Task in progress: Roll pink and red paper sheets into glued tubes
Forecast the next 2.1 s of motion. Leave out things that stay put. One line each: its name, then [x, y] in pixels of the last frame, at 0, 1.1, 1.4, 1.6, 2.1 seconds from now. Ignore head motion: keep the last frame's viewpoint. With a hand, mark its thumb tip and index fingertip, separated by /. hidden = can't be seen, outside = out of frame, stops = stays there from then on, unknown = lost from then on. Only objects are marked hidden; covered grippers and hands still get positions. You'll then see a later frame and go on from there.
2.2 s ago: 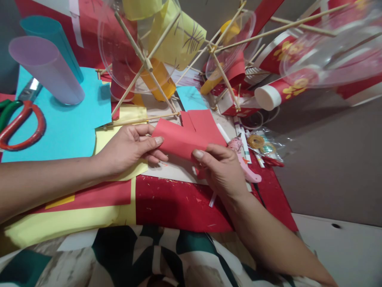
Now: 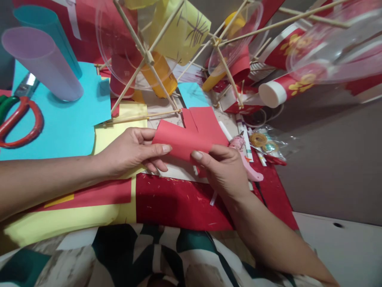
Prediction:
left hand: [180, 153]/[178, 144] [173, 147]/[172, 153] [182, 149]/[173, 158] stops
right hand: [191, 153]/[191, 148] [189, 155]/[190, 158] [189, 155]/[188, 155] stops

